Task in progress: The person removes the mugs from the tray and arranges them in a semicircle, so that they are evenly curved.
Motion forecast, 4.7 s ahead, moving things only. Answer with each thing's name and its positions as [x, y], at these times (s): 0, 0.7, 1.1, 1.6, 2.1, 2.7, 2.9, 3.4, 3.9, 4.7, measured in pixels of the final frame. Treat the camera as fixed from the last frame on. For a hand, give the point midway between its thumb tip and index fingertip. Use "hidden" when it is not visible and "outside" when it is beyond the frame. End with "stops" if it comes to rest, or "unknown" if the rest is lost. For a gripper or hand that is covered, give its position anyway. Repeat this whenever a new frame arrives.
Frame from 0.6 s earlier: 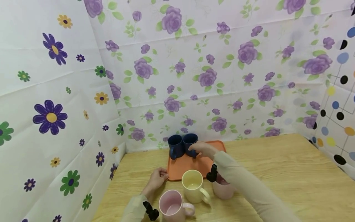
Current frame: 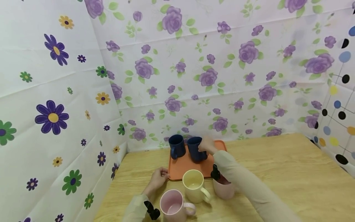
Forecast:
dark blue mug: [199, 143] [215, 142] [237, 157] [266, 186] [264, 200] [262, 199] stops

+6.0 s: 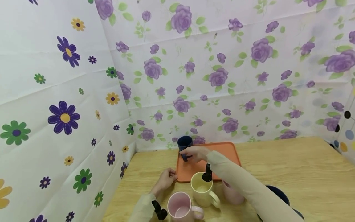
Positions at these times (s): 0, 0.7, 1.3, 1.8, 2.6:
dark blue mug: [185, 147] [191, 151] [191, 145] [200, 149] hidden
right hand: [181, 152] [193, 152] [195, 145] [207, 149] unknown

